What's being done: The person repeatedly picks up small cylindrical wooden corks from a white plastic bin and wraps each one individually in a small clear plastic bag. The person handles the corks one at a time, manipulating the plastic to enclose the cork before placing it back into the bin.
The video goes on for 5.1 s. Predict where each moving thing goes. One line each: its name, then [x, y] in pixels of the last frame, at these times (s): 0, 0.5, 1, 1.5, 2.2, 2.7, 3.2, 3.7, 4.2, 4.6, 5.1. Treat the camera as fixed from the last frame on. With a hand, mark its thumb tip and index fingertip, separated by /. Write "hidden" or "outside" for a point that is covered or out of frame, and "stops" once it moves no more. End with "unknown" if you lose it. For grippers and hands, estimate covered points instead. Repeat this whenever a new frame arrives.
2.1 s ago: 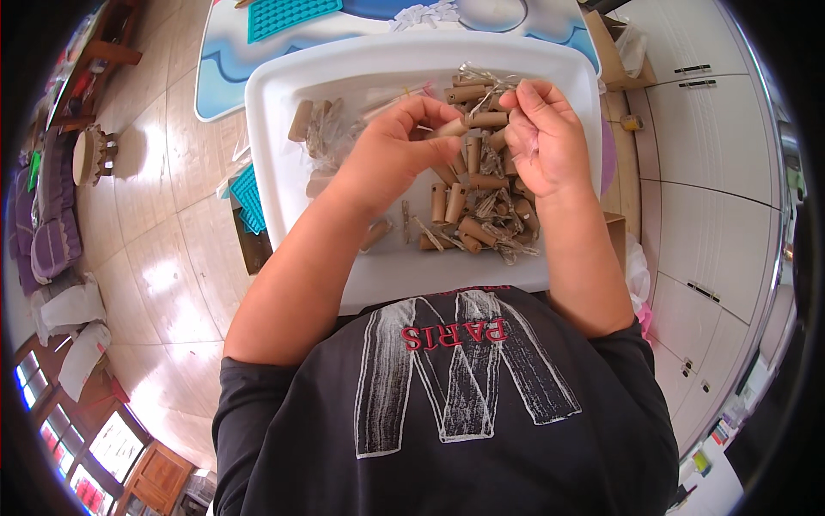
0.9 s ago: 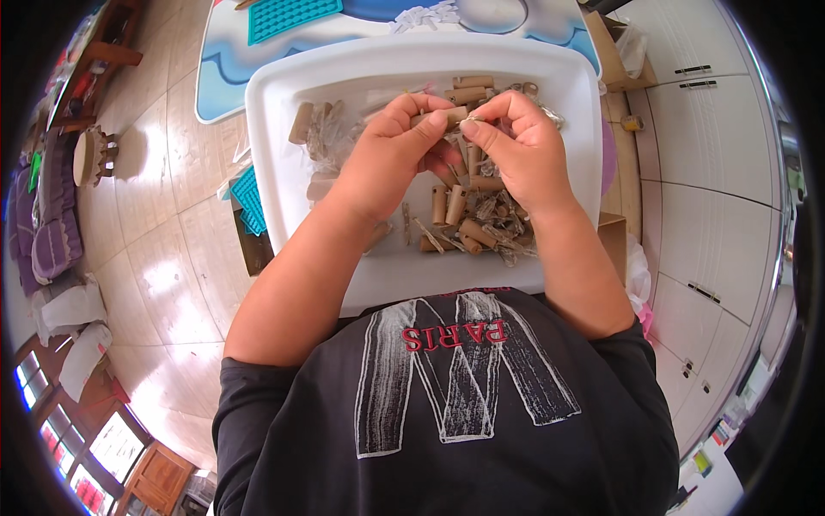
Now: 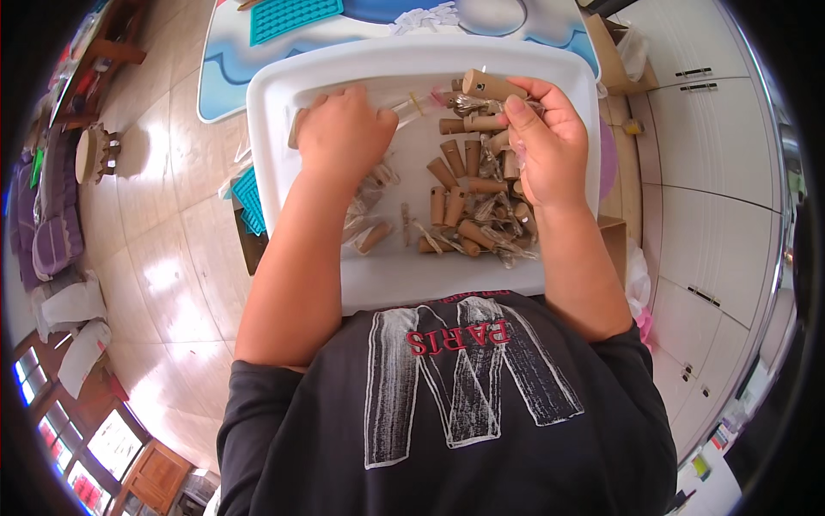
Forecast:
cork with wire string: [492, 86] [489, 86] [485, 81] [488, 81] [484, 89] [471, 103] [457, 120] [454, 134] [449, 135] [448, 138] [444, 126]
small clear plastic bag: hidden [398, 97] [360, 93] [351, 108] [382, 127] [391, 131] [408, 130] [430, 164] [426, 181] [428, 185] [433, 161]
rubber-banded bundle of clear bags: [411, 107] [409, 98] [372, 94] [380, 115] [386, 107] stops
left hand: [381, 114]/[357, 101] [380, 100]/[365, 105] [340, 81]/[343, 69] [324, 77]/[323, 75] [386, 95]/[387, 95] [392, 100]/[394, 101] [433, 139]/[426, 122] [436, 151]/[445, 147] [428, 144]/[441, 155] [433, 148]/[448, 154] [443, 141]/[453, 133]
right hand: [511, 100]/[508, 82] [515, 97]/[500, 81] [519, 95]/[499, 84] [515, 95]/[500, 79] [492, 107]/[502, 83] [486, 113]/[483, 95] [473, 128]/[468, 106] [467, 138]/[460, 114] [473, 128]/[472, 112] [473, 130]/[476, 115] [465, 125]/[468, 117]

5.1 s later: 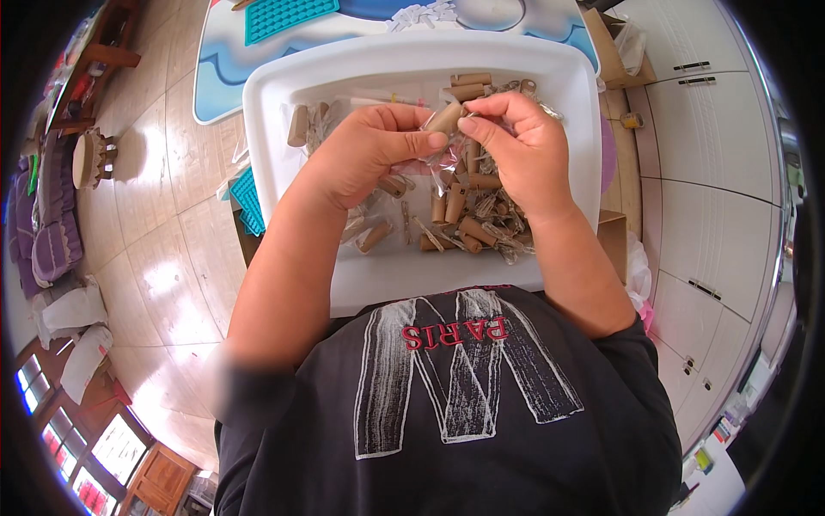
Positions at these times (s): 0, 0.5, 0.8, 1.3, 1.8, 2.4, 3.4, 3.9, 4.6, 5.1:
cork with wire string: [443, 123] [431, 134] [421, 140] [443, 112] [437, 134] [434, 137] [437, 143] stops
small clear plastic bag: [433, 157] [432, 153] [432, 148] [454, 107] [438, 137] [439, 145] [460, 167] [444, 143] stops
left hand: [443, 137]/[453, 129] [442, 133]/[448, 128] [438, 123]/[438, 118] [424, 115]/[439, 102] [424, 112]/[429, 112] [427, 111]/[432, 106] [462, 135]/[470, 128] [426, 107]/[435, 105] [417, 114]/[433, 117] [421, 102]/[429, 102]
right hand: [465, 121]/[468, 112] [457, 128]/[456, 121] [467, 113]/[462, 113] [475, 111]/[472, 113] [458, 122]/[464, 109] [463, 118]/[461, 111] [481, 97]/[487, 102] [475, 108]/[469, 107] [482, 107]/[475, 115] [469, 109]/[462, 114]

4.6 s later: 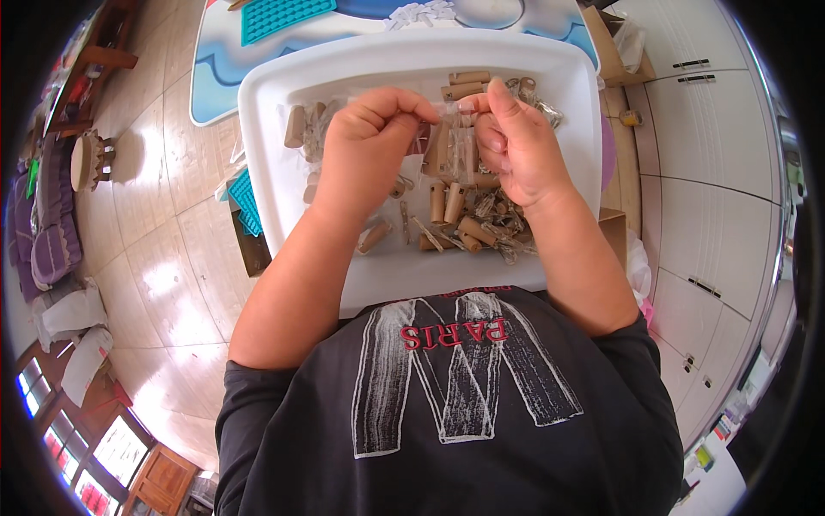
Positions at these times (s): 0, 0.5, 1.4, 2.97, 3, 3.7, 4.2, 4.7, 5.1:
cork with wire string: [436, 148] [437, 144] hidden [408, 213] stops
cork with wire string: [454, 203] [454, 203] [454, 203] [423, 97] [420, 95] [445, 116] [469, 101] [465, 112] [528, 85]
small clear plastic bag: [443, 148] [445, 148] hidden [406, 214] stops
left hand: [416, 113]/[432, 115] [420, 101]/[427, 101] [454, 146]/[444, 139] [403, 79]/[414, 88] [401, 78]/[413, 86] [434, 105]/[440, 117] [357, 94]/[340, 86] [380, 111]/[351, 102] [379, 98]/[351, 84]
right hand: [482, 105]/[475, 114] [468, 108]/[462, 112] [497, 89]/[481, 89] [483, 110]/[476, 109] [482, 111]/[474, 110] [484, 112]/[477, 105] [487, 106]/[483, 89] [494, 111]/[480, 91] [540, 96]/[501, 86]

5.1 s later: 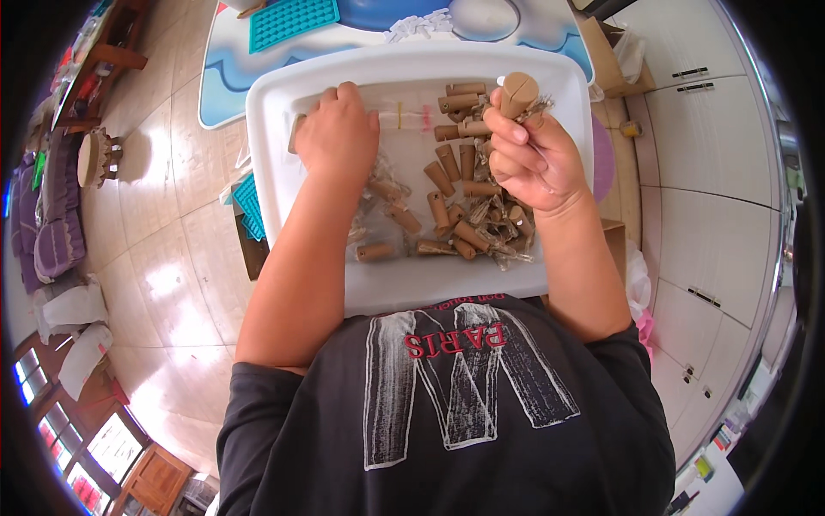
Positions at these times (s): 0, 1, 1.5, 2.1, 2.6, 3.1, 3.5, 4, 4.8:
cork with wire string: [517, 95] [488, 128] [451, 139] [468, 103] [448, 130] [445, 120] [456, 104] [461, 101] [429, 140]
small clear plastic bag: hidden hidden hidden hidden hidden hidden [385, 112] [365, 160] [389, 175]
left hand: [379, 109]/[352, 95] [429, 103]/[434, 85] [453, 148]/[451, 122] [437, 108]/[453, 107] [437, 134]/[461, 149] [356, 110]/[352, 100] [365, 118]/[355, 112] [365, 136]/[361, 136] [398, 166]/[398, 159]
right hand: [530, 106]/[492, 98] [470, 120]/[465, 99] [465, 150]/[467, 123] [469, 127]/[486, 106] [472, 110]/[458, 104] [464, 112]/[460, 112] [483, 98]/[469, 101] [474, 107]/[472, 95] [444, 147]/[442, 123]

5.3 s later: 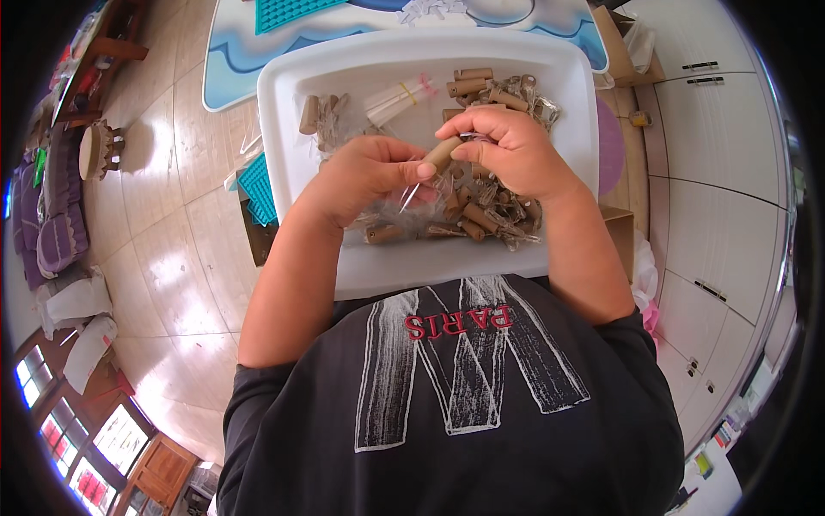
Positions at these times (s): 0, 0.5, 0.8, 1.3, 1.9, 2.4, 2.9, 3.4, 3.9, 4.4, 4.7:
cork with wire string: [442, 154] [437, 158] [427, 150] [421, 153] [419, 148] [437, 167] [432, 152] [429, 153] [434, 154] [384, 137] [374, 128]
small clear plastic bag: [420, 193] [416, 197] [415, 184] [424, 166] [425, 156] [439, 174] [436, 156] [437, 155] [442, 157] [388, 139] [377, 132]
left hand: [431, 164]/[431, 166] [431, 163]/[438, 156] [429, 153]/[438, 143] [422, 130]/[431, 121] [412, 122]/[422, 119] [432, 137]/[440, 124] [419, 129]/[429, 122] [412, 121]/[418, 121] [397, 121]/[407, 124] [371, 116]/[369, 102] [392, 120]/[400, 102]
right hand: [456, 152]/[444, 136] [448, 157]/[437, 141] [450, 142]/[448, 138] [448, 126]/[446, 126] [450, 128]/[448, 130] [441, 134]/[442, 115] [523, 75]/[513, 80] [452, 122]/[448, 123] [460, 119]/[452, 120] [573, 81]/[560, 79] [607, 173]/[604, 173]

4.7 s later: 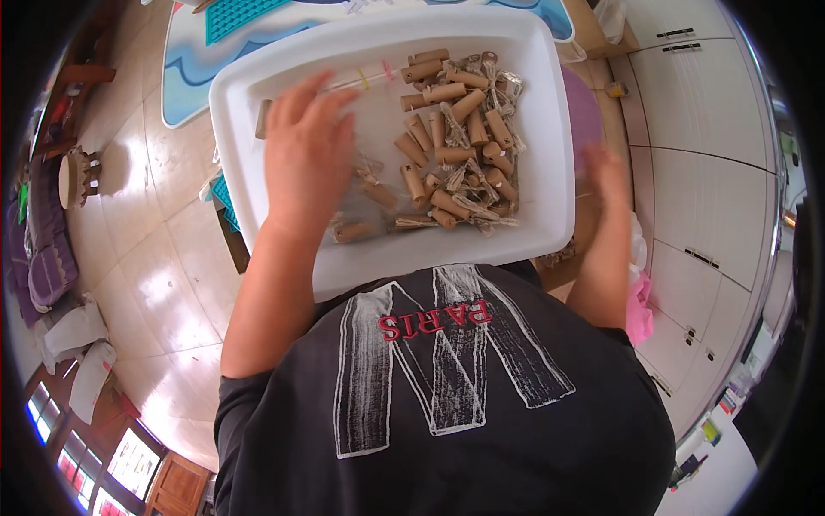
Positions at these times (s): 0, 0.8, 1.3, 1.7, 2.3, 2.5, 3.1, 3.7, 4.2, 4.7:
cork with wire string: [329, 125] [302, 108] [302, 108] [302, 108] [302, 108] [302, 108] hidden hidden hidden hidden
cork with wire string: [414, 182] [422, 186] [409, 153] [406, 137] [409, 159] [399, 149] [430, 88] [424, 93] [425, 84] [427, 74]
small clear plastic bag: [333, 128] [305, 115] [305, 115] [305, 115] [305, 115] [305, 115] hidden hidden hidden hidden
small clear plastic bag: hidden hidden hidden hidden hidden hidden hidden [342, 91] [308, 132] [320, 143]
rubber-banded bundle of clear bags: [360, 81] [360, 81] [360, 81] [360, 81] [360, 81] [360, 81] [360, 81] [355, 84] [324, 106] [329, 98]
left hand: [343, 115]/[350, 94] [404, 190]/[416, 173] [417, 167]/[420, 142] [408, 146]/[417, 127] [409, 139]/[421, 143] [413, 153]/[417, 144] [334, 93]/[330, 87] [315, 100]/[319, 80] [279, 115]/[283, 88] [318, 112]/[316, 115]
right hand: [585, 147]/[581, 147] [515, 206]/[519, 204] [595, 151]/[602, 144] [472, 159]/[464, 124] [440, 160]/[448, 171] [428, 148]/[427, 147] [460, 80]/[445, 81] [456, 86]/[442, 83] unknown

